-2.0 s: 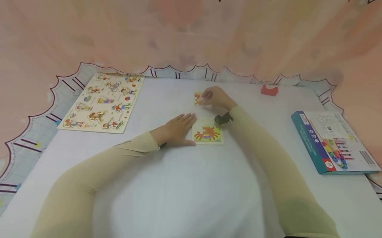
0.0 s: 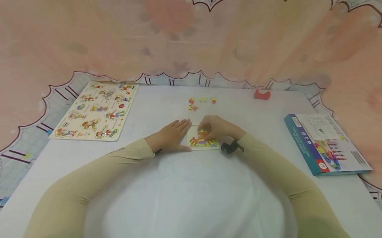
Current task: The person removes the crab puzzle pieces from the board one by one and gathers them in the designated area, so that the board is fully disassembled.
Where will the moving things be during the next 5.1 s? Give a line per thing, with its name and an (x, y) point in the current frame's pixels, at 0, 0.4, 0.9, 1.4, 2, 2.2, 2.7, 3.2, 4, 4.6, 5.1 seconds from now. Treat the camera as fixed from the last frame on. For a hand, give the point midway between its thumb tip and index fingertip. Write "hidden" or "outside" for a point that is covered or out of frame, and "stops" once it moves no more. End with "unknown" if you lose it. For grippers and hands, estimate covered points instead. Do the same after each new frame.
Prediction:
crab puzzle piece with orange body: (202, 134) (203, 134) (202, 134) (203, 131) (203, 108) stops
right hand: (196, 135) (197, 135) (196, 135) (198, 129) (201, 108) (201, 107) (200, 107) (200, 108) (200, 107) (204, 125) (207, 138)

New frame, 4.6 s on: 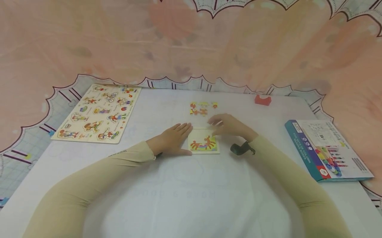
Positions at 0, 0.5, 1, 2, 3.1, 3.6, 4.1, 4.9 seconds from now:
yellow-green crab puzzle piece with orange leg: (212, 139) (211, 140) (211, 140) (212, 139) (212, 139) (212, 139) (211, 137) (213, 112)
right hand: (206, 128) (208, 141) (207, 141) (208, 140) (208, 141) (209, 140) (208, 137) (211, 112)

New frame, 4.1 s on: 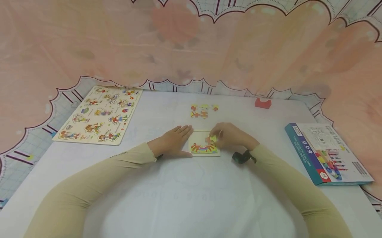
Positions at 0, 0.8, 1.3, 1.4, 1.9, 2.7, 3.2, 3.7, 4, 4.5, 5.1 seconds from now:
yellow-green crab puzzle piece with orange leg: (212, 139) (213, 114) stops
right hand: (209, 139) (212, 115) (206, 128) (202, 136) (194, 150) (195, 151) (194, 150) (194, 148) stops

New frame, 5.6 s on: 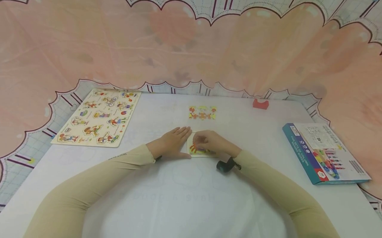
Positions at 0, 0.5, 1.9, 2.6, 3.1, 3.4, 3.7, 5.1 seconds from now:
corner crab puzzle piece with orange legs on yellow: (194, 149) (193, 147) (195, 119) (194, 121) stops
right hand: (191, 146) (190, 147) (193, 122) (191, 123) (191, 123) (191, 124) (192, 123) (198, 149)

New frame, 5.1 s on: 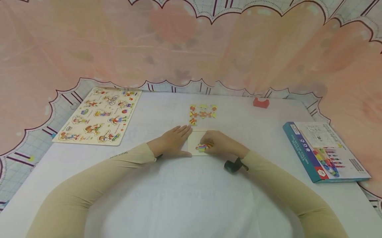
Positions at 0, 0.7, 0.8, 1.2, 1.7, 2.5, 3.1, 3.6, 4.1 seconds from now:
crab puzzle piece with purple and blue patch: (202, 147) (202, 146) (202, 145) (202, 144) (205, 126) (203, 121) stops
right hand: (198, 148) (198, 146) (199, 145) (199, 144) (203, 128) (200, 122) (202, 122) (206, 135) (207, 147)

